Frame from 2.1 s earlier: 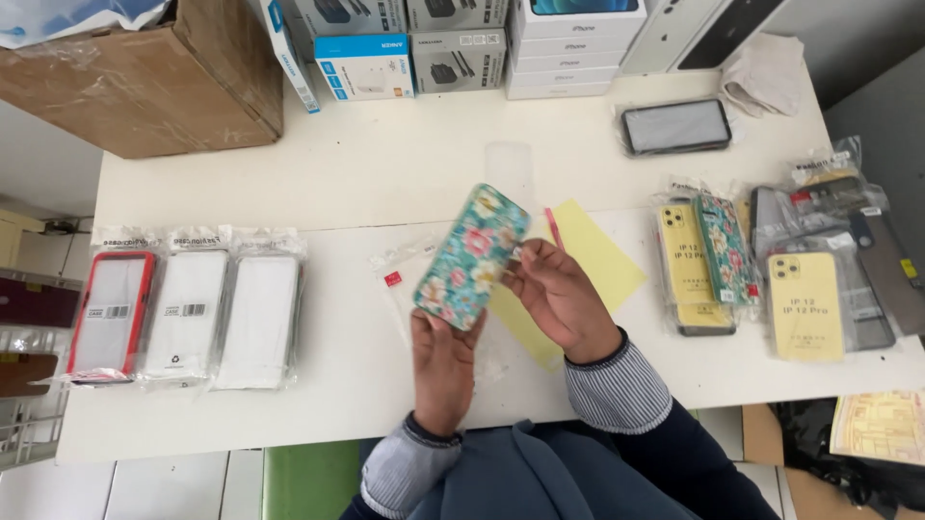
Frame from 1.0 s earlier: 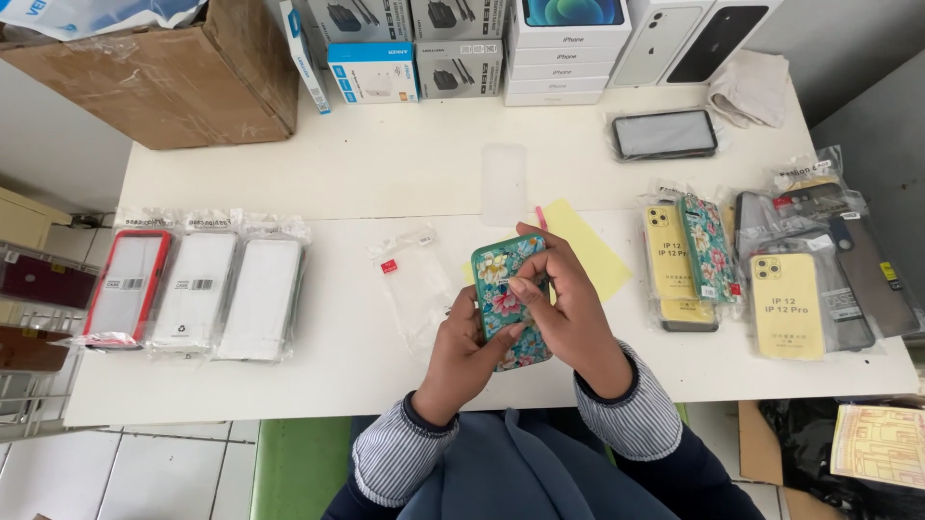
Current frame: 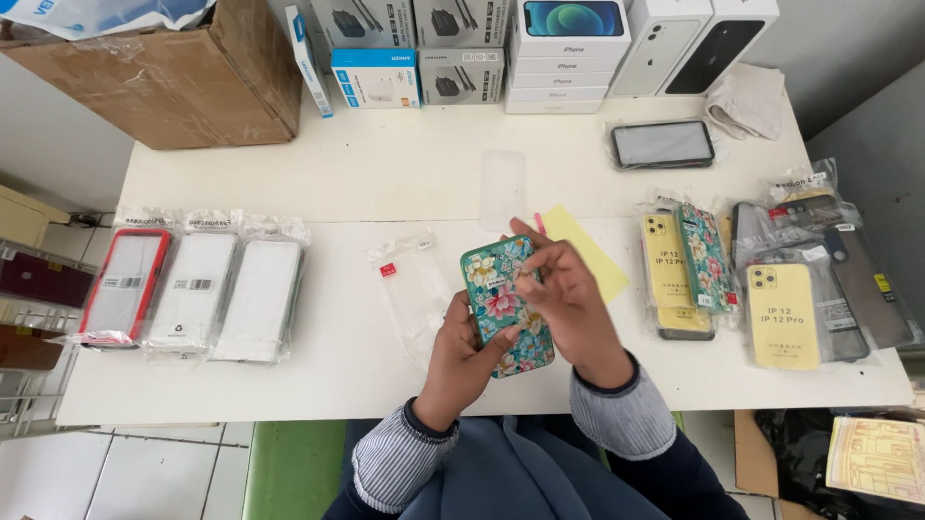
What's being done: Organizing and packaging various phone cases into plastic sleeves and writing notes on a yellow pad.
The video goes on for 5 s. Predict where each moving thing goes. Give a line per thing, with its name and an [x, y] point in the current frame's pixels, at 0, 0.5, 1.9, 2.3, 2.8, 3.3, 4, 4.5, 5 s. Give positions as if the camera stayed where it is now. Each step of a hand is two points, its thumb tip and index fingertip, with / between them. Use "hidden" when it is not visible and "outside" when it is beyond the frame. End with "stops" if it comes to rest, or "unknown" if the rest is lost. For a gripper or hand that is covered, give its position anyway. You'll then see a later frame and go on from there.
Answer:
green floral phone case: [507, 306] [516, 305] [402, 304] [377, 334] [358, 341] [391, 341] [430, 320] [497, 313] [557, 305]
translucent white case insert: [502, 189] [502, 189] [454, 258] [382, 320] [373, 332] [399, 336] [434, 316] hidden hidden
left hand: [517, 327]/[500, 289] [526, 329]/[509, 289] [359, 291]/[410, 261] [321, 334]/[408, 283] [318, 333]/[379, 287] [345, 311]/[366, 302] [412, 316]/[407, 284] [474, 335]/[434, 284] [421, 339]/[393, 286]
right hand: [519, 278]/[525, 269] [511, 283]/[556, 254] [486, 283]/[480, 255] [402, 391]/[384, 373] [400, 405]/[371, 388] [431, 392]/[418, 383] [458, 360]/[436, 365] [501, 345]/[508, 306] [551, 330]/[559, 307]

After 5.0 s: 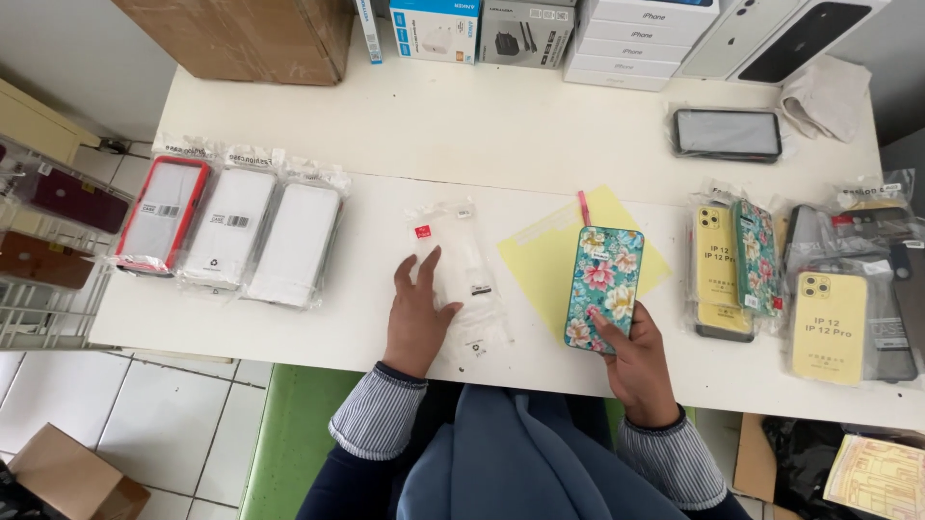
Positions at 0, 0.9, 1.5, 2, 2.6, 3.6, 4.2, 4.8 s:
green floral phone case: [604, 289] [534, 343] [534, 334] [527, 333] [504, 298] [494, 275] [550, 309] [559, 298]
clear plastic sleeve with red label: [458, 282] [449, 233] [443, 232] [471, 238] [478, 260] [491, 277] [547, 306] [555, 295]
left hand: [456, 306]/[433, 249] [476, 285]/[465, 255] [494, 304]/[469, 251] [508, 312]/[497, 266] [510, 311]/[500, 264] [516, 346]/[510, 279] [542, 377]/[556, 302] [548, 365]/[563, 299]
right hand: [595, 313]/[605, 292] [553, 373]/[552, 315] [548, 363]/[552, 308] [543, 360]/[550, 308] [543, 362]/[565, 297] [539, 335]/[546, 301] [592, 250]/[594, 262] [603, 237]/[597, 254]

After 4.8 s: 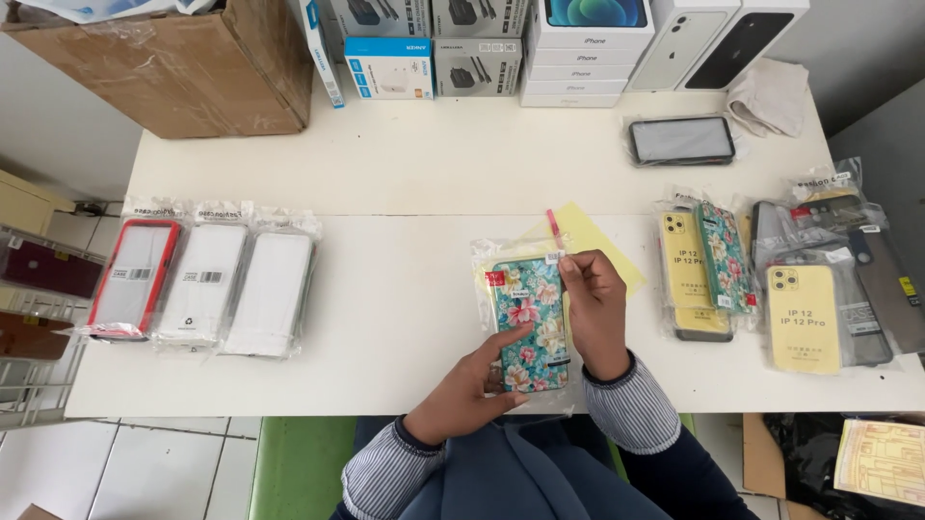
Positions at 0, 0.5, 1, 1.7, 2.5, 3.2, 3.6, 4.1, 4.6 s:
green floral phone case: [530, 325] [486, 297] [472, 261] [417, 296] [425, 299] [428, 298] [427, 298] [434, 298] [450, 353]
translucent white case insert: hidden hidden hidden [417, 295] [425, 296] [427, 295] [427, 295] [433, 296] [449, 350]
clear plastic sleeve with red label: [526, 322] [485, 304] [468, 258] [419, 301] [423, 293] [427, 291] [426, 291] [432, 292] [448, 348]
left hand: [525, 393]/[533, 326] [497, 375]/[484, 293] [458, 343]/[432, 292] [435, 317]/[403, 273] [425, 347]/[417, 343] [407, 323]/[399, 306] [407, 322]/[397, 299] [410, 323]/[397, 299] [386, 349]/[359, 316]
right hand: [566, 260]/[564, 277] [522, 330]/[528, 274] [498, 325]/[511, 285] [456, 380]/[452, 335] [451, 334]/[457, 336] [447, 317]/[460, 326] [446, 322]/[423, 316] [478, 324]/[457, 320] [457, 408]/[440, 399]

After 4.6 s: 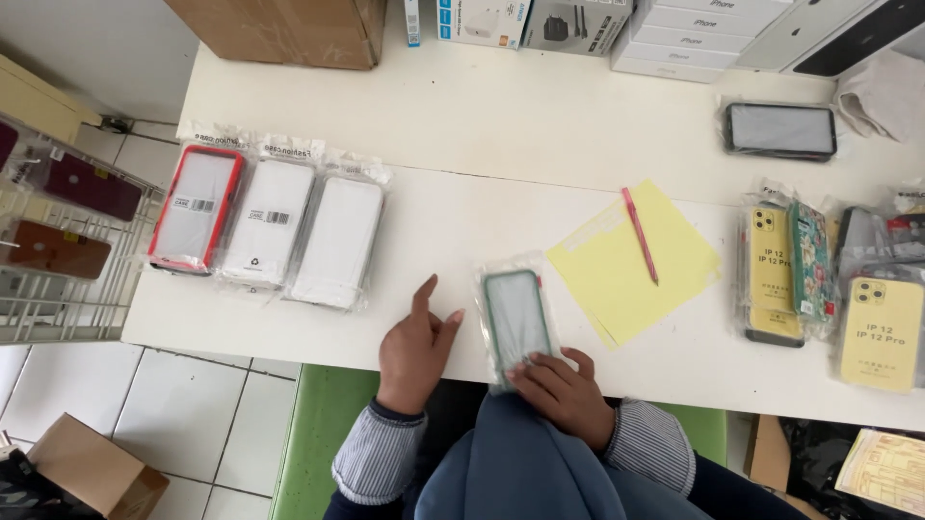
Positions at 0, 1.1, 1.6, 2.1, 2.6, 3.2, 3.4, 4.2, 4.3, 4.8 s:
green floral phone case: [519, 326] [531, 298] [383, 268] [252, 216] [260, 219] stops
translucent white case insert: [519, 324] [531, 295] [384, 266] [252, 213] [260, 217] stops
clear plastic sleeve with red label: [517, 321] [530, 292] [385, 263] [254, 210] [262, 214] stops
green floral phone case: [812, 261] [812, 261] [812, 261] [812, 261] [812, 261] [812, 261] [812, 261] [812, 261] [812, 246] [799, 242]
clear plastic sleeve with red label: [815, 259] [815, 259] [815, 259] [815, 259] [815, 259] [815, 259] [815, 259] [815, 259] [815, 245] [801, 240]
left hand: [459, 316]/[430, 278] [520, 349]/[508, 294] [350, 317]/[278, 288] [218, 255]/[154, 242] [219, 251]/[190, 234] [582, 335]/[602, 316] [597, 337]/[609, 313] [764, 305]/[797, 277] [781, 300]/[812, 256] [791, 296]/[798, 259]
right hand: [525, 383]/[510, 372] [568, 346]/[575, 315] [412, 229]/[423, 211] [270, 174]/[272, 156] [277, 150]/[277, 114] [610, 319]/[610, 314] [619, 319]/[617, 309] [790, 289]/[803, 276] [810, 284]/[841, 262] [826, 281]/[838, 259]

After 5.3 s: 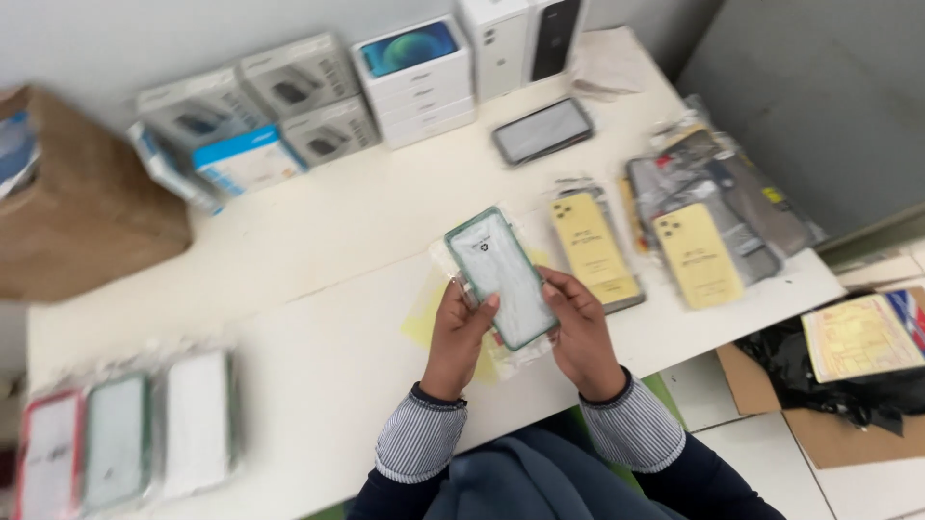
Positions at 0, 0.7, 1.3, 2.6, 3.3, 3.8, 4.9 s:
green floral phone case: [502, 279] [396, 345] [357, 379] [390, 395] [408, 333] [382, 336] [372, 372]
clear plastic sleeve with red label: [496, 285] [379, 346] [335, 380] [361, 402] [382, 350] [344, 356] [301, 416]
translucent white case insert: [502, 277] [374, 355] [328, 392] [361, 409] hidden hidden hidden
left hand: [494, 295]/[484, 266] [257, 471]/[298, 377] [321, 391]/[330, 367] [304, 365]/[322, 356] [333, 364]/[299, 334] [337, 372]/[311, 348] [260, 470]/[224, 409]
right hand: [549, 285]/[540, 269] [409, 379]/[427, 340] [381, 474]/[377, 473] [400, 435]/[404, 459] [475, 364]/[469, 361] [460, 355]/[453, 361] [442, 387]/[436, 377]

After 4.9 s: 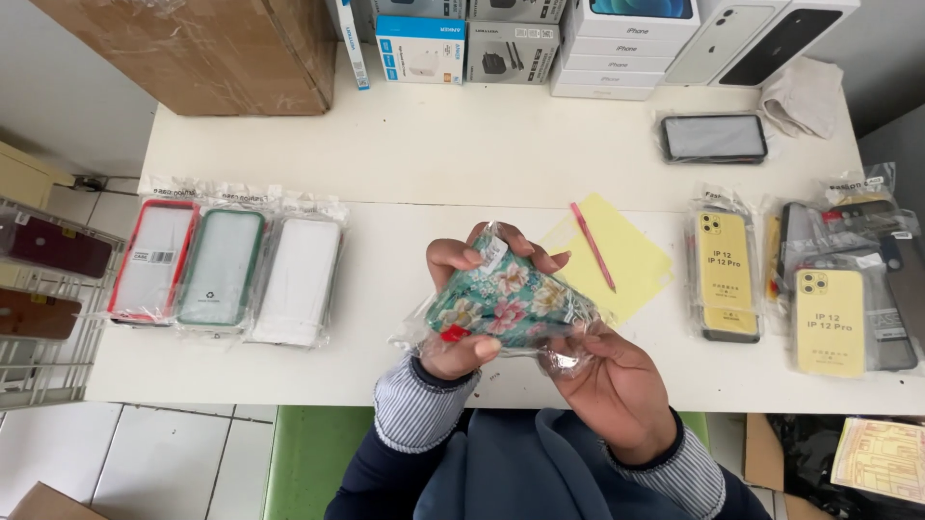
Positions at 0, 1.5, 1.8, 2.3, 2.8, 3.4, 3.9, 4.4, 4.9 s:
green floral phone case: [506, 296] [559, 319] [574, 291] [479, 264] [490, 272] [486, 281] [481, 271] [465, 253] [471, 254]
clear plastic sleeve with red label: [500, 306] [424, 240] [413, 237] stops
translucent white case insert: hidden [558, 317] [573, 289] [479, 261] [489, 268] [486, 279] [480, 262] [535, 247] [513, 176]
left hand: [493, 338]/[478, 267] [362, 213]/[363, 204] [408, 221]/[390, 200] [415, 246]/[503, 224] [439, 255]/[512, 236] [428, 250]/[519, 247] [428, 239]/[508, 236] [411, 218]/[484, 217] [423, 216]/[482, 217]
right hand: [580, 336]/[580, 325] [599, 347]/[602, 351] [614, 335]/[605, 324] [538, 303]/[541, 286] [493, 255]/[511, 211] [484, 260]/[510, 230] [478, 242]/[503, 209] [593, 226]/[622, 224] [503, 150]/[510, 134]

